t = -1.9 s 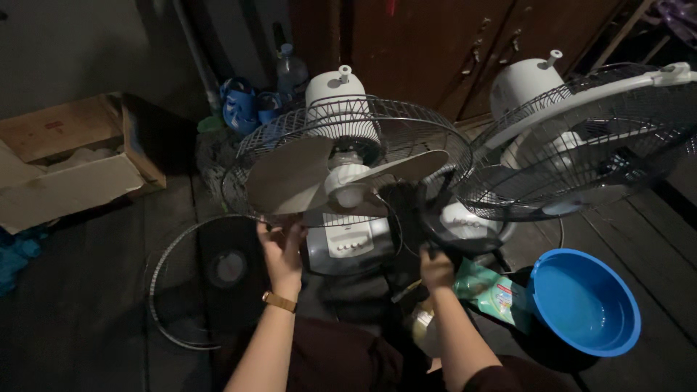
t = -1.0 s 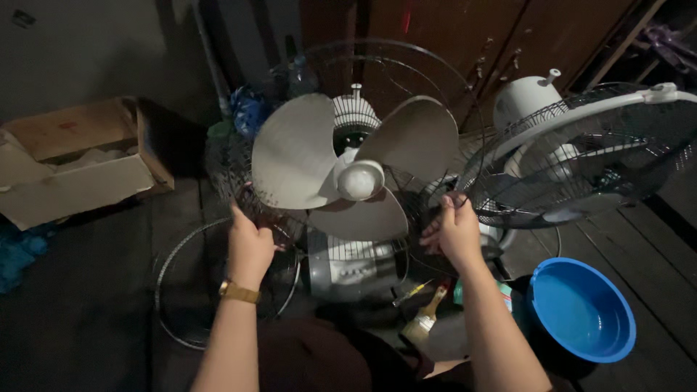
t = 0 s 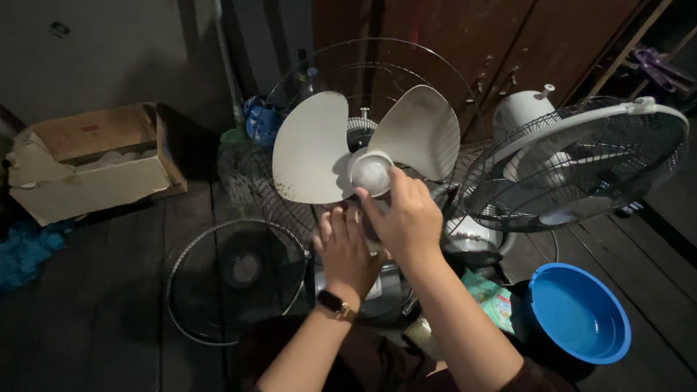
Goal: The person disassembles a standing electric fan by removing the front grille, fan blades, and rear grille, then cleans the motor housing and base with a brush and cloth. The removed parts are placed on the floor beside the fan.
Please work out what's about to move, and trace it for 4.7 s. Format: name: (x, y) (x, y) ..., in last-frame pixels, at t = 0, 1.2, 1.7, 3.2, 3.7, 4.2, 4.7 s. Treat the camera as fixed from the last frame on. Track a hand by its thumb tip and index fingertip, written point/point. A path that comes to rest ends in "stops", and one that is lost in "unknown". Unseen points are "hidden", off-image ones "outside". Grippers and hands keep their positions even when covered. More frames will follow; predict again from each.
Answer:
left hand: (384, 255)/(351, 207) (391, 261)/(366, 200) (378, 280)/(358, 259) (358, 198)/(356, 157) (355, 181)/(351, 159) (359, 189)/(348, 162) (373, 193)/(353, 163)
right hand: (361, 191)/(390, 168) (359, 187)/(374, 176) (366, 190)/(381, 171) (379, 191)/(377, 168) (357, 170)/(384, 167) (357, 179)/(377, 180) (365, 165)/(381, 169)

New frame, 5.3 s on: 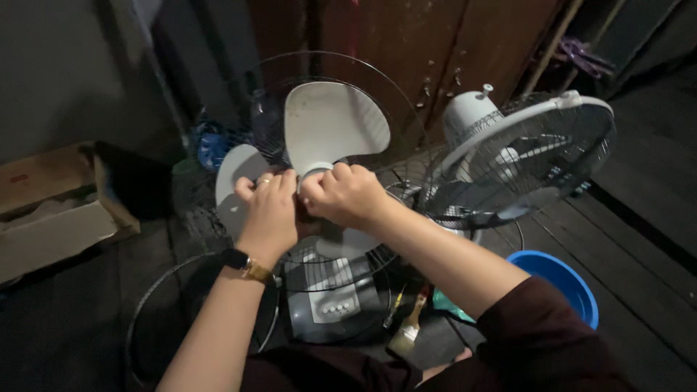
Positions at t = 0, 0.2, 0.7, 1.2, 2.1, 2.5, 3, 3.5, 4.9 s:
white three-blade fan propeller: (314, 176) (316, 181) (324, 183) stops
white round blade cap: (315, 181) (315, 186) (325, 187) stops
left hand: (317, 226)/(297, 178) (312, 232)/(294, 179) (322, 216)/(302, 188) (315, 218)/(302, 184) (321, 232)/(306, 180) (326, 223)/(306, 179) (307, 213)/(307, 177) (312, 213)/(305, 177) (317, 223)/(303, 179)
right hand: (306, 195)/(320, 182) (319, 193)/(318, 184) (321, 179)/(339, 184) (329, 223)/(348, 182) (354, 218)/(332, 182) (341, 227)/(321, 192) (332, 220)/(319, 189) (324, 214)/(345, 198) (324, 216)/(349, 197)

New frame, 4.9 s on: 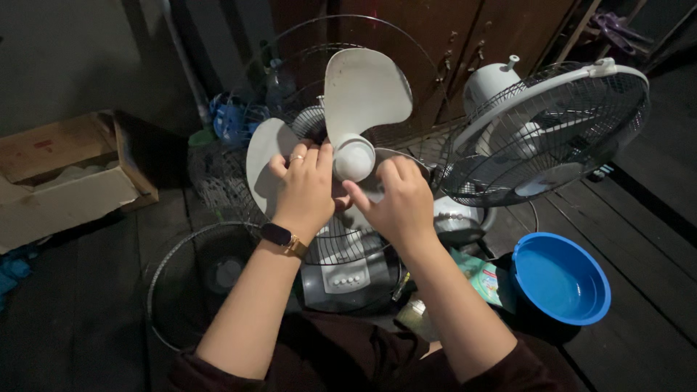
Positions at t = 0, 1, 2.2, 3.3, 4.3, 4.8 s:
white round blade cap: (354, 161) (352, 163) (310, 275) (231, 306) stops
green wet wipes packet: (485, 280) (485, 280) (485, 280) (472, 288) (382, 237) (394, 254)
left hand: (340, 193)/(329, 148) (340, 198)/(329, 146) (319, 289)/(306, 264) (308, 290)/(292, 267) (368, 251)/(379, 249) (389, 280)/(384, 263)
right hand: (349, 185)/(374, 167) (355, 189)/(365, 150) (396, 228)/(381, 227) (473, 288)/(470, 269) (397, 268)/(405, 232) (407, 260)/(414, 228)

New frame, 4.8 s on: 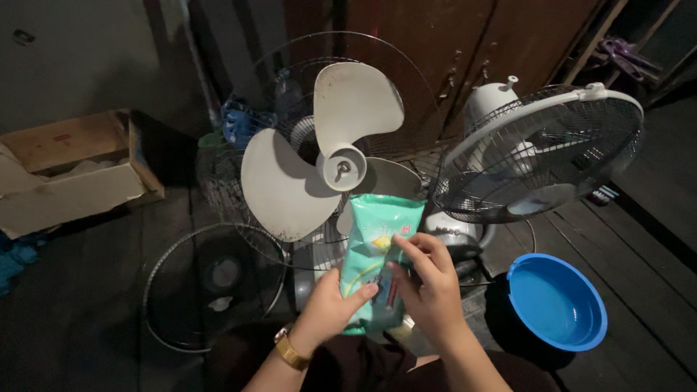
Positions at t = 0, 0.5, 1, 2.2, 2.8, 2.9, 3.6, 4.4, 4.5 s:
white three-blade fan propeller: (342, 168) (342, 168) (342, 168) (342, 168) (342, 168) (340, 172) (347, 179) (355, 177) (354, 174)
green wet wipes packet: (377, 262) (363, 250) (389, 248) (158, 386) hidden hidden hidden hidden hidden
white wet wipe: hidden hidden hidden (440, 253) (367, 201) (357, 184) (340, 171) (347, 174) (346, 172)
left hand: (374, 288)/(371, 271) (352, 269)/(361, 260) (384, 288)/(384, 268) outside/(197, 383) (244, 215)/(227, 193) (264, 151)/(246, 122) (258, 81)/(266, 76) (267, 83)/(274, 64) (262, 89)/(264, 61)
right hand: (392, 269)/(400, 238) (378, 297)/(380, 294) (394, 272)/(398, 263) (470, 247)/(461, 236) (348, 208)/(377, 175) (328, 201)/(363, 155) (327, 195)/(358, 156) (337, 196)/(363, 153) (334, 192)/(363, 151)

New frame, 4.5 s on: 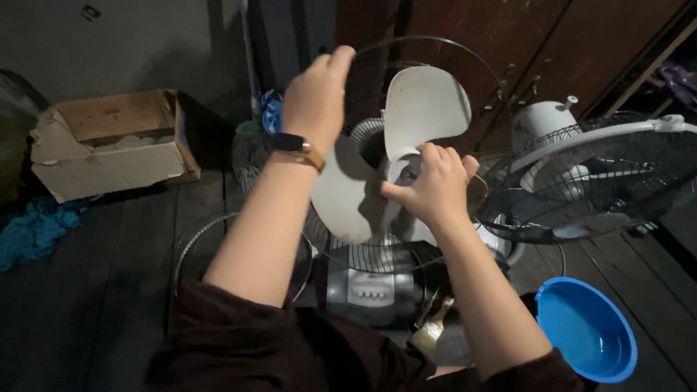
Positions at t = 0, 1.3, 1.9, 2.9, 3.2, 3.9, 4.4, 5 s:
white three-blade fan propeller: (405, 172) (409, 174) (407, 171) (418, 186) (445, 212) (335, 281) (225, 278) (232, 261)
table fan with wire rear grille: (387, 158) (398, 157) (399, 155) (414, 163) (421, 167) (402, 166) stops
white wet wipe: (412, 169) (434, 317) stops
left hand: (334, 79)/(341, 52) (386, 190)/(380, 172) (398, 164)/(398, 128) (406, 172)/(399, 129) (412, 179)/(408, 142) (230, 297)/(197, 256) (99, 349)/(132, 322) (212, 312)/(208, 307)
right hand: (386, 188)/(420, 150) (462, 261)/(471, 250) (396, 201)/(398, 148) (414, 217)/(403, 174) (443, 247)/(444, 183) (344, 318)/(319, 253) (232, 293)/(176, 287) (323, 305)/(317, 259)

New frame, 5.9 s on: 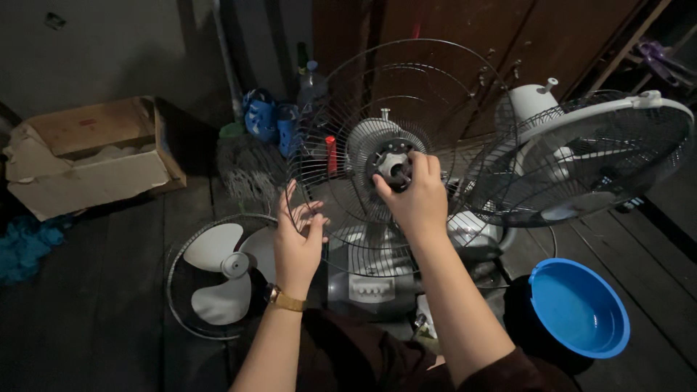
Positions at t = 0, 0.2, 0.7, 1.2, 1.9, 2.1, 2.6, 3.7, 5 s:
right hand: (379, 180)/(411, 158) (381, 179)/(405, 157) (406, 188)/(389, 177) (381, 182)/(401, 162) (378, 183)/(405, 162) (375, 175)/(393, 155) (385, 195)/(378, 186) (373, 172)/(403, 163) (382, 188)/(406, 164)

